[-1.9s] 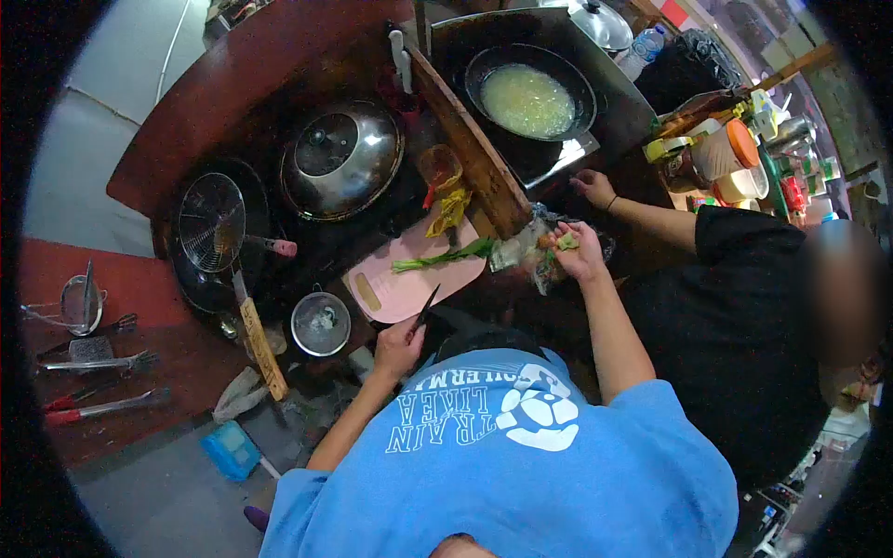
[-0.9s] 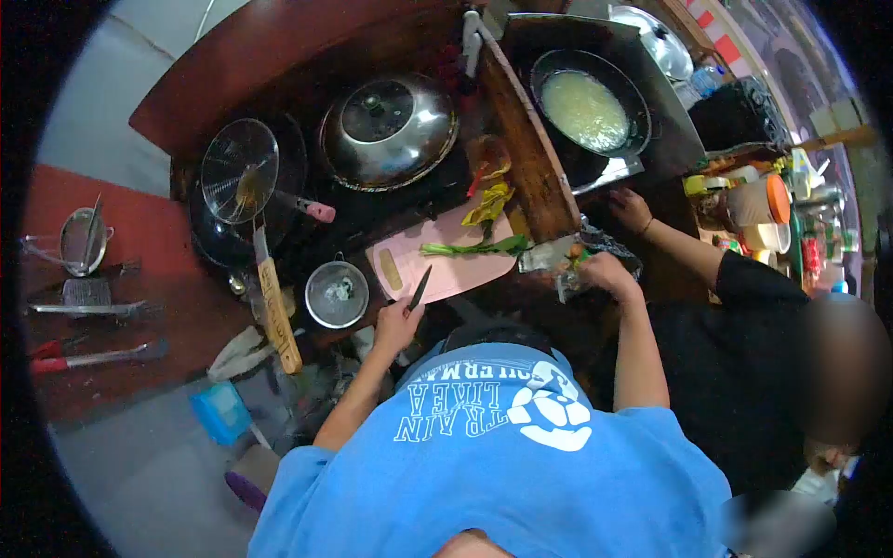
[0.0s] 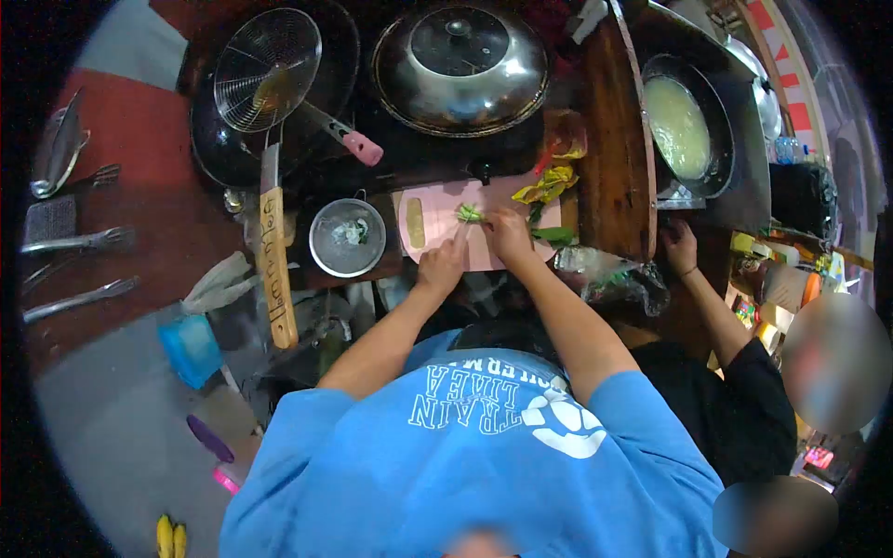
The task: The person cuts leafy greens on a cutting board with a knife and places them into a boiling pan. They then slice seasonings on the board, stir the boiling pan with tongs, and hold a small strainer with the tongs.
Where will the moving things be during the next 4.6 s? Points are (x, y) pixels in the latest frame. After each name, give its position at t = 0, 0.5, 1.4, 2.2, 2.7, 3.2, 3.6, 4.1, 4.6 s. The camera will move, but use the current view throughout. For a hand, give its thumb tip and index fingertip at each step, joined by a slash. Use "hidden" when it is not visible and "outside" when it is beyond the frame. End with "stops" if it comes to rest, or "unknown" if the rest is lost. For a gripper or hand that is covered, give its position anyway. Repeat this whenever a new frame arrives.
small knife with blue handle: (455, 241) (454, 243) (484, 235) (494, 239) (495, 237) (506, 242) (501, 234) (518, 244) (529, 245)
bunch of leafy greens: (505, 225) (492, 223) (492, 225) (486, 218) (485, 219) (482, 215) stops
left hand: (459, 247)/(457, 227) (452, 257)/(456, 234) (476, 256)/(482, 228) (488, 261)/(493, 235) (487, 261)/(495, 234) (499, 263)/(506, 239) (501, 250)/(499, 227) (507, 259)/(514, 236) (516, 266)/(523, 242)
right hand: (484, 224)/(484, 219) (485, 231)/(485, 222) (507, 238)/(506, 230) (521, 249)/(524, 230) (519, 236)/(522, 230) (531, 254)/(531, 246) (532, 256)/(530, 245) (533, 255)/(533, 246) (538, 252)/(539, 245)

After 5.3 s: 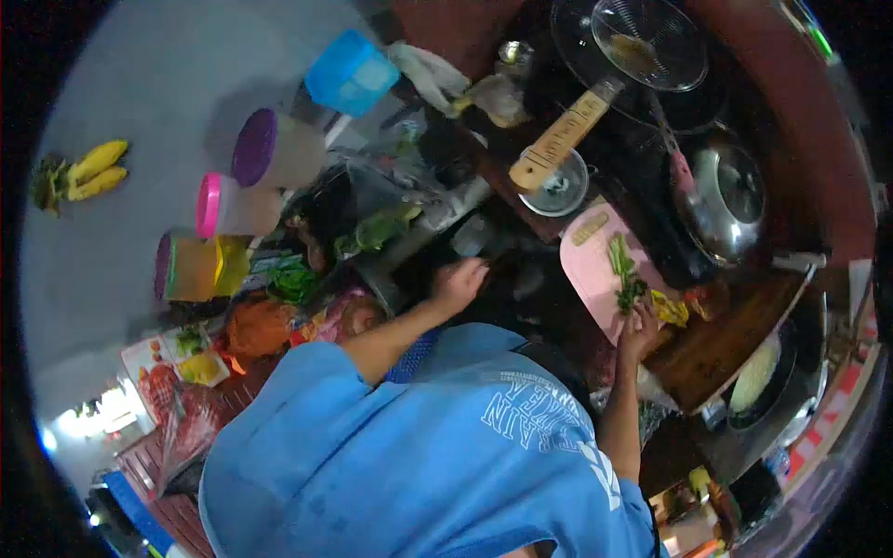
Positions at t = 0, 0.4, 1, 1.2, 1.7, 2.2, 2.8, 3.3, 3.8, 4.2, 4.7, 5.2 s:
small knife with blue handle: hidden hidden hidden hidden hidden (573, 306) (595, 310) (598, 296) (594, 294) (603, 292) (615, 285) (630, 407)
single leafy green stalk: hidden hidden hidden hidden hidden (378, 272) (626, 357) (605, 318) (599, 311) (593, 317) (582, 359) (576, 390)
left hand: (488, 270)/(480, 267) (369, 220)/(364, 222) (363, 237)/(360, 234) (358, 234)/(352, 235) (355, 239)/(351, 236) (374, 293)/(375, 294) (597, 326)/(592, 307) (586, 299)/(596, 290) (571, 296)/(599, 290) (581, 293)/(605, 288) (607, 286)/(607, 281) (625, 402)/(631, 401)
right hand: (631, 312)/(635, 304) (630, 316)/(628, 308) (624, 318)/(622, 310) (619, 318)/(618, 309) (612, 310)/(610, 303) (570, 313)/(564, 304) (638, 350)/(621, 342) (601, 326)/(602, 325) (597, 317)/(594, 319) (591, 327)/(588, 331) (578, 366)/(578, 367) (573, 397)/(572, 395)

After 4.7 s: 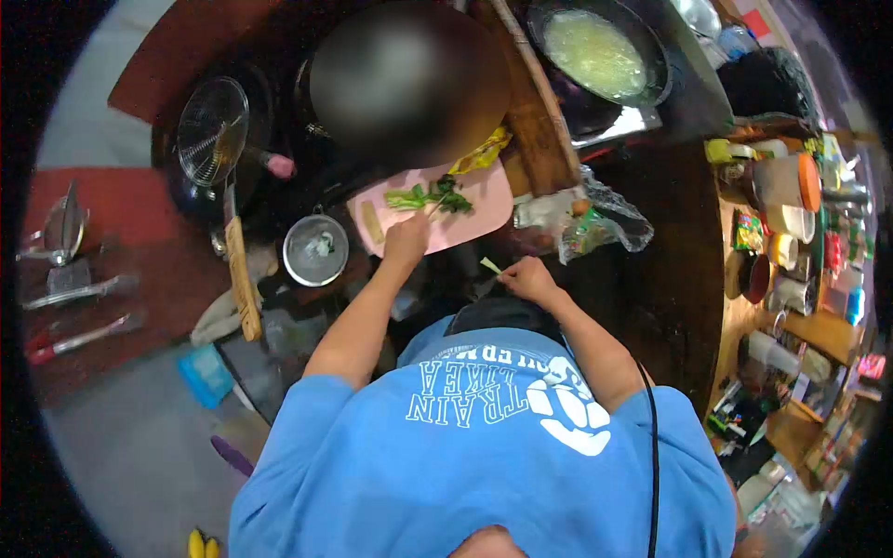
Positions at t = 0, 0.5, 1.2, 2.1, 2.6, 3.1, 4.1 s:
small knife with blue handle: (428, 215) (551, 246) (515, 260) (428, 240) (444, 237) (447, 198) (395, 203)
single leafy green stalk: (497, 269) (537, 281) (522, 275) (449, 247) (469, 232) (492, 228) (484, 215)
left hand: (426, 224)/(422, 222) (542, 251)/(543, 244) (515, 277)/(513, 266) (446, 253)/(437, 259) (459, 255)/(447, 260) (473, 213)/(468, 212) (399, 215)/(393, 192)
right hand: (501, 276)/(505, 275) (541, 286)/(542, 285) (531, 280)/(527, 272) (444, 202)/(417, 214) (498, 163)/(464, 175) (492, 178)/(453, 204) (504, 216)/(510, 227)

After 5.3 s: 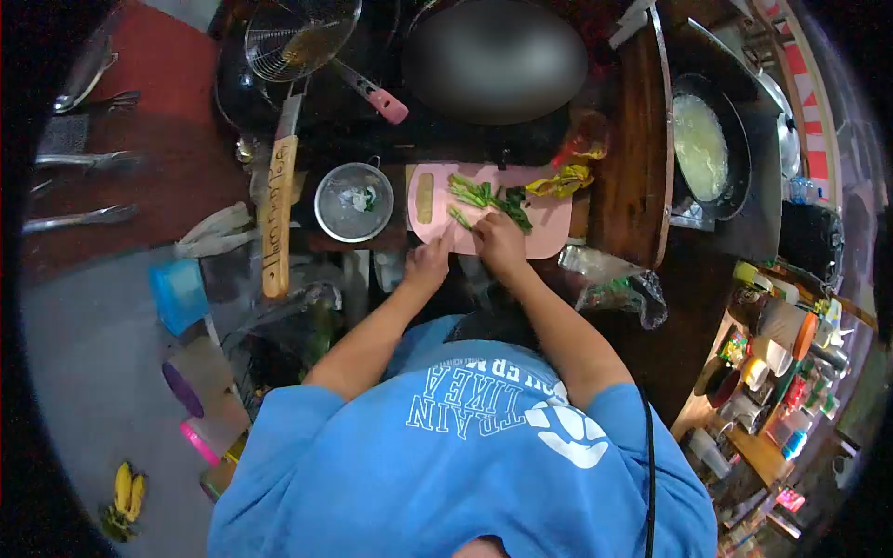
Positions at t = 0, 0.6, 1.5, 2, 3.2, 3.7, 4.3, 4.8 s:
small knife with blue handle: (448, 232) (456, 225) (466, 237) (498, 239) (506, 238) (521, 243) (508, 250) (493, 252)
single leafy green stalk: (470, 226) (475, 228) (483, 224) (487, 229) stops
small green leaf scrap: hidden hidden hidden hidden hidden hidden (536, 239) (521, 230)
left hand: (441, 252)/(451, 223) (448, 241)/(456, 215) (457, 254)/(468, 230) (487, 255)/(499, 232) (499, 255)/(505, 236) (506, 258)/(520, 238) (499, 264)/(506, 246) (495, 259)/(493, 242)
right hand: (478, 233)/(480, 232) (484, 233)/(485, 229) (493, 230)/(495, 225) (502, 249)/(505, 241) (522, 249)/(528, 233) (527, 247)/(530, 242) (536, 246)/(544, 233) (524, 234)/(528, 230)

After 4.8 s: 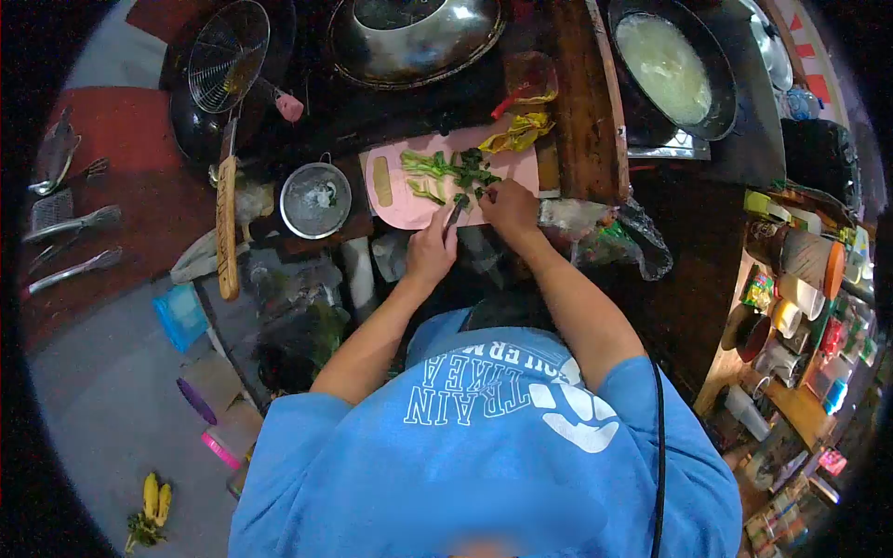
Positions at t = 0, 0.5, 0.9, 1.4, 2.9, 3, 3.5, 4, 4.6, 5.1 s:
small knife with blue handle: (451, 220) (460, 197) (453, 193) (458, 194) (422, 228) (405, 220) (397, 180) (407, 160) (404, 178) (410, 171)
small green leaf scrap: (481, 193) (485, 192) (490, 193) (489, 187) (643, 223) (632, 225) (599, 226) hidden hidden hidden
left hand: (454, 228)/(450, 211) (476, 192)/(472, 206) (471, 191)/(468, 206) (480, 191)/(473, 205) (447, 234)/(442, 235) (429, 222)/(424, 221) (402, 182)/(401, 158) (408, 187)/(407, 166) (459, 244)/(465, 228) (450, 227)/(458, 211)
right hand: (485, 196)/(490, 192) (489, 191)/(487, 193) (499, 185)/(493, 189) (497, 186)/(498, 175) (645, 230)/(647, 218) (638, 230)/(639, 221) (612, 233)/(618, 221) (628, 215)/(611, 205) (785, 240)/(775, 241) (865, 291)/(860, 290)

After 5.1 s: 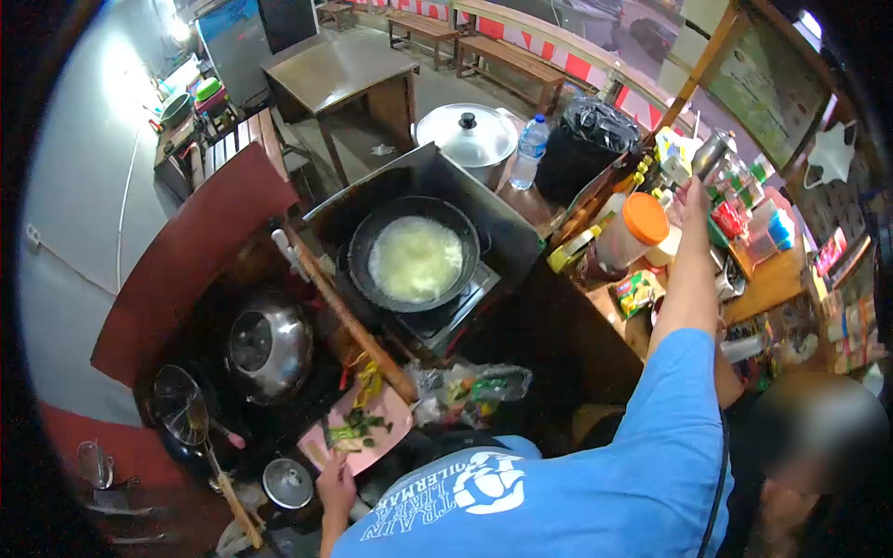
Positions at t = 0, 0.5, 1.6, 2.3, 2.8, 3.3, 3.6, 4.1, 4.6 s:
white paper tissue: (675, 151) (669, 146) hidden (272, 168) (300, 375) (405, 439) (437, 474) (453, 475) (457, 475)
black slotted tongs: hidden hidden (106, 485) (88, 464) (106, 404) (295, 322) (345, 282) (391, 289) (406, 271)
left hand: (348, 467)/(346, 457) (372, 494)/(369, 485) unknown
right hand: (690, 175)/(686, 181) (667, 154)/(669, 152) (672, 59)/(672, 35) (219, 351)/(267, 156) (360, 445)/(355, 433) (453, 480)/(472, 478) (463, 500)/(478, 475) (478, 483)/(485, 462) (479, 482)/(483, 462)

